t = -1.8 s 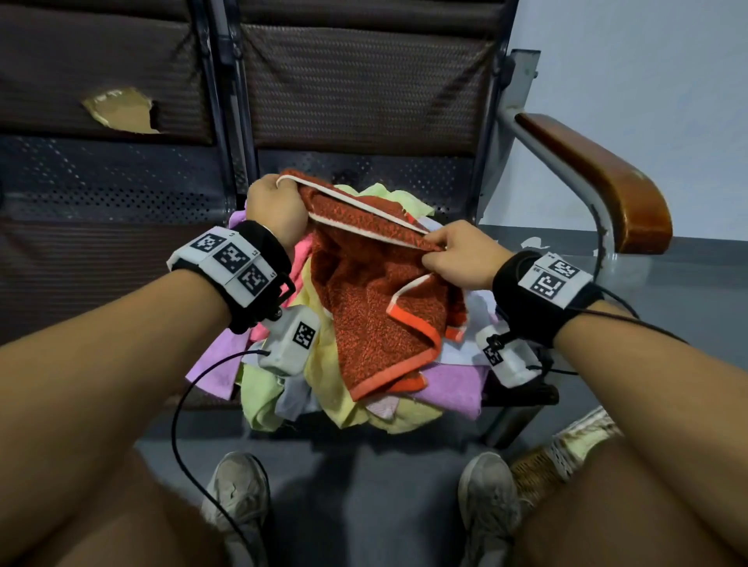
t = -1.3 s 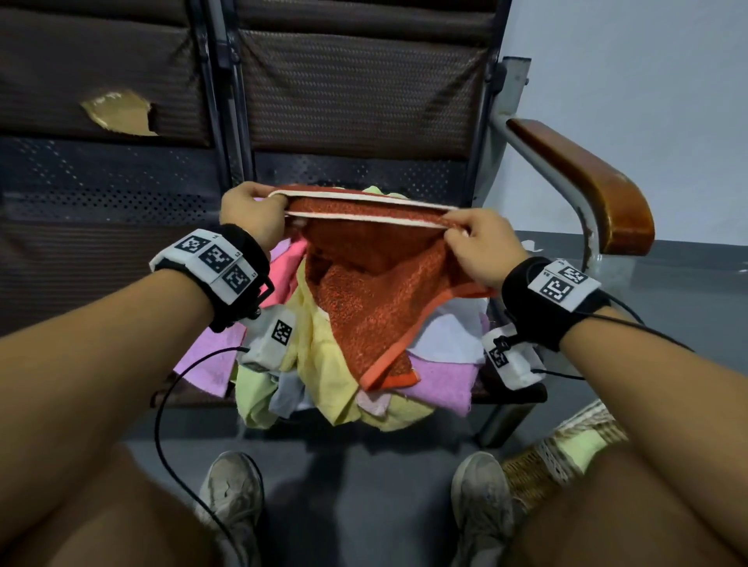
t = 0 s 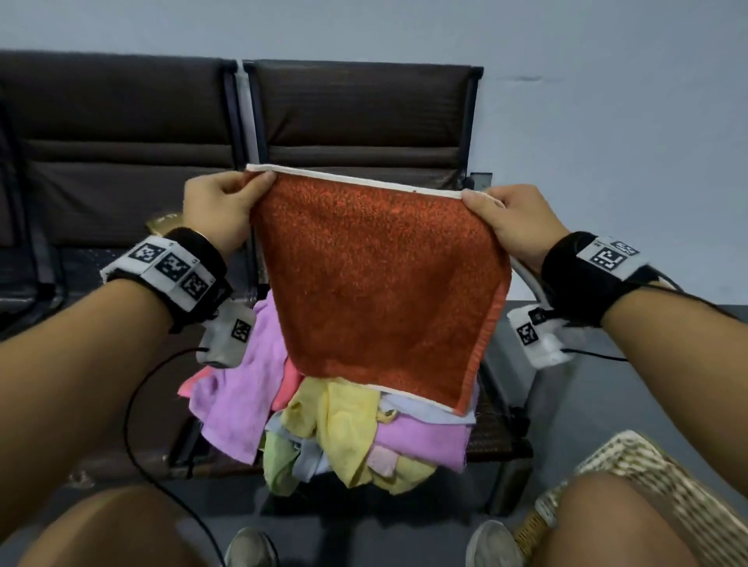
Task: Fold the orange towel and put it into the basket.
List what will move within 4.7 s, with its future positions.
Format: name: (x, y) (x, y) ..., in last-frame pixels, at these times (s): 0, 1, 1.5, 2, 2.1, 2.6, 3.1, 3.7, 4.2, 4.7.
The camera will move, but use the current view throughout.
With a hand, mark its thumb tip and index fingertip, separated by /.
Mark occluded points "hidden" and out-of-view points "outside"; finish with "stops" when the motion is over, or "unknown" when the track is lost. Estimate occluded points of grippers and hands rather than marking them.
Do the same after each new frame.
orange towel: (380, 286) (382, 321) (384, 293) (393, 284) (389, 325) (387, 356) (378, 342) (381, 335) (383, 361) (409, 351)
left hand: (278, 170)/(276, 190) (357, 247)/(363, 235) (359, 188)/(363, 207) (357, 279)/(355, 266) (350, 334)/(355, 327) (357, 360)/(363, 352) (355, 313)/(349, 320) (350, 354)/(353, 340) (354, 328)/(332, 346) (392, 324)/(380, 317)
right hand: (463, 188)/(464, 219) (393, 232)/(367, 224) (434, 211)/(434, 223) (430, 279)/(417, 265) (429, 335)/(426, 341) (415, 335)/(416, 337) (396, 322)/(398, 307) (411, 357)/(399, 340) (407, 348)/(414, 363) (404, 332)/(405, 304)

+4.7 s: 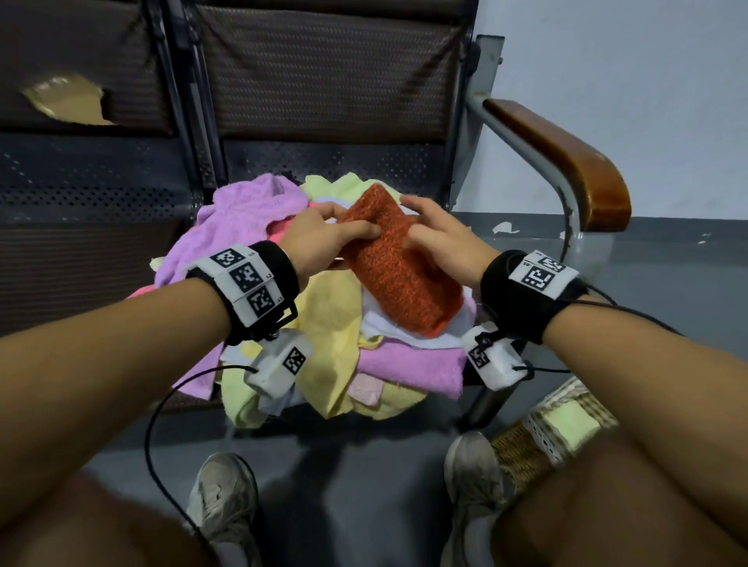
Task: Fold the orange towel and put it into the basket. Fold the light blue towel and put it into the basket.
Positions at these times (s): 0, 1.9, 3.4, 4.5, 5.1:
orange towel: (400, 263) (670, 536) hidden hidden hidden
light blue towel: (392, 327) hidden (402, 274) (327, 271) (339, 260)
left hand: (379, 228)/(362, 220) (686, 475)/(688, 489) (401, 290)/(380, 235) (305, 196)/(320, 206) (296, 188)/(301, 199)
right hand: (396, 238)/(395, 203) (702, 490)/(690, 497) (378, 230)/(378, 245) (361, 281)/(371, 269) (403, 256)/(414, 264)

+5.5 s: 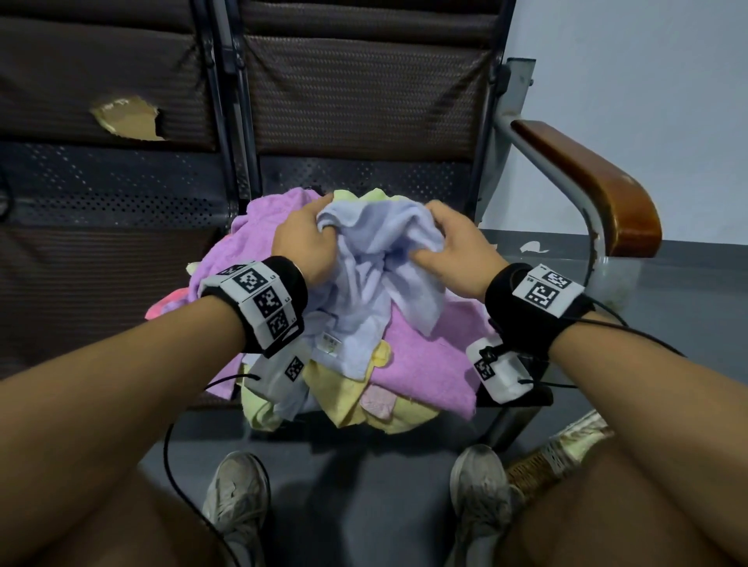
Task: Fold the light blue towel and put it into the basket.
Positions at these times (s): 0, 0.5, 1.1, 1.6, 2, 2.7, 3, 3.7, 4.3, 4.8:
light blue towel: (372, 269) (363, 281) (355, 279) (366, 266) (385, 257) (397, 283) (399, 279) (393, 178) (394, 189) (410, 225)
left hand: (328, 220)/(348, 217) (341, 194)/(346, 209) (339, 214)/(341, 206) (299, 188)/(308, 185) (288, 191)/(306, 180) (271, 232)/(293, 219) (309, 235)/(295, 218) outside/(258, 5) outside/(299, 20) (358, 101)/(361, 62)
right hand: (417, 251)/(415, 240) (389, 268)/(374, 266) (394, 252)/(395, 274) (412, 288)/(421, 304) (443, 197)/(454, 225) (455, 241)/(475, 271) (473, 228)/(485, 258) (563, 96)/(512, 104) (474, 51)/(478, 86) (436, 122)/(416, 119)

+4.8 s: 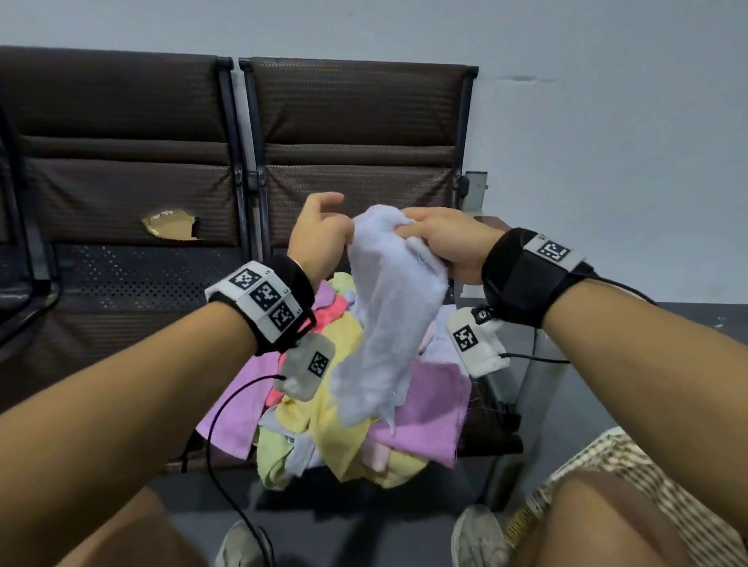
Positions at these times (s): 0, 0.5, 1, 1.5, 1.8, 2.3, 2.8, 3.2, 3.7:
light blue towel: (388, 310) (386, 298) (389, 275) (382, 363) (378, 337) (374, 335) (376, 355) (374, 367) (383, 356)
left hand: (350, 234)/(352, 207) (371, 200)/(360, 219) (361, 268)/(353, 268) (355, 354)/(354, 364) (346, 297)/(347, 312) (357, 376)/(361, 342) (349, 331)/(351, 333) (349, 336)/(331, 355) (375, 321)/(367, 307)
right hand: (400, 246)/(388, 244) (428, 225)/(437, 230) (418, 266)/(424, 279) (417, 380)/(417, 379) (410, 312)/(409, 315) (388, 381)/(388, 354) (409, 350)/(411, 357) (399, 354)/(407, 360) (373, 339)/(373, 320)

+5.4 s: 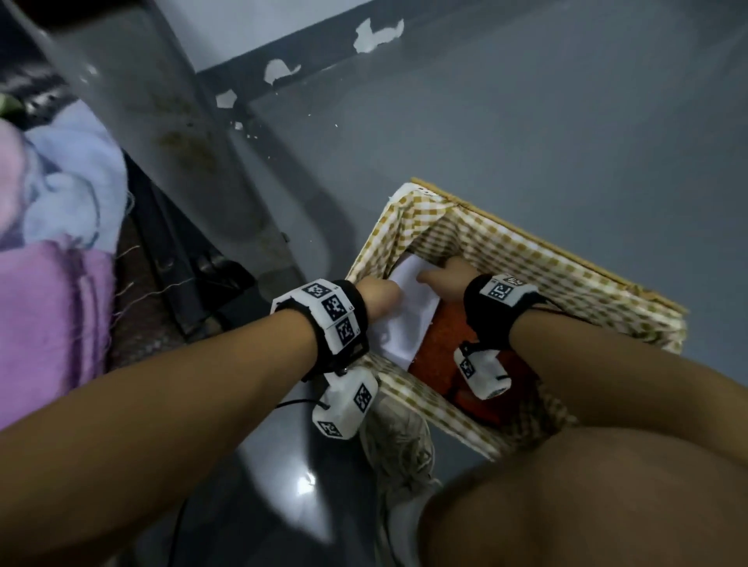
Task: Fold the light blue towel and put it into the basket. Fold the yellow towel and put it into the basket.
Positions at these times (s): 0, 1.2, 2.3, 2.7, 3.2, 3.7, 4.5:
light blue towel: (407, 310) hidden (219, 408) stops
left hand: (391, 295)/(382, 297) outside outside outside outside outside outside
right hand: (416, 273)/(423, 282) outside outside outside outside outside outside

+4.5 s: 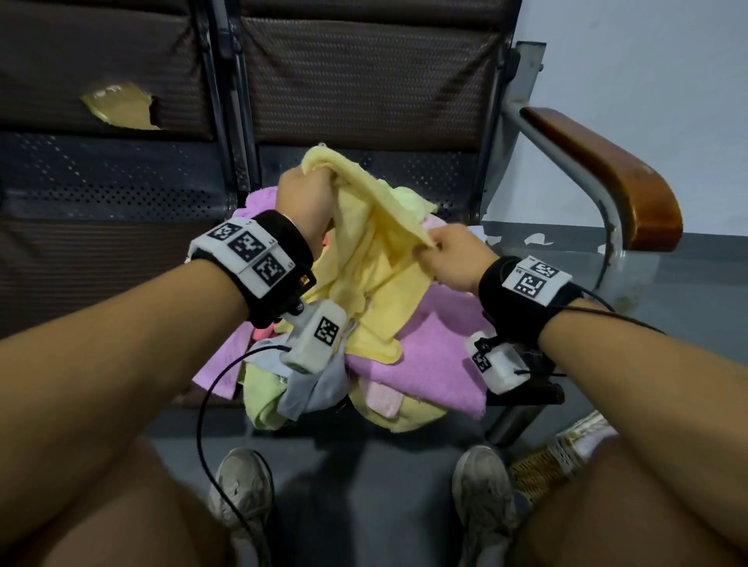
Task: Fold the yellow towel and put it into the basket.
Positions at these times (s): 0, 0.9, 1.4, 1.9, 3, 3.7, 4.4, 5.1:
yellow towel: (368, 257) (371, 252) (370, 270) (366, 267) (389, 205) (414, 208) (433, 206) (419, 154)
left hand: (329, 180)/(344, 180) (315, 190)/(324, 182) (292, 203)/(306, 183) (266, 212)/(287, 196) (281, 86)/(279, 99) (394, 5)/(380, 79) (402, 74)/(411, 88) (361, 118)/(359, 107)
right hand: (418, 250)/(418, 263) (425, 194)/(414, 205) (422, 267)/(449, 286) (428, 262)/(442, 280) (489, 106)/(521, 135) (468, 60)/(448, 87) (452, 100)/(451, 122) (484, 123)/(476, 140)

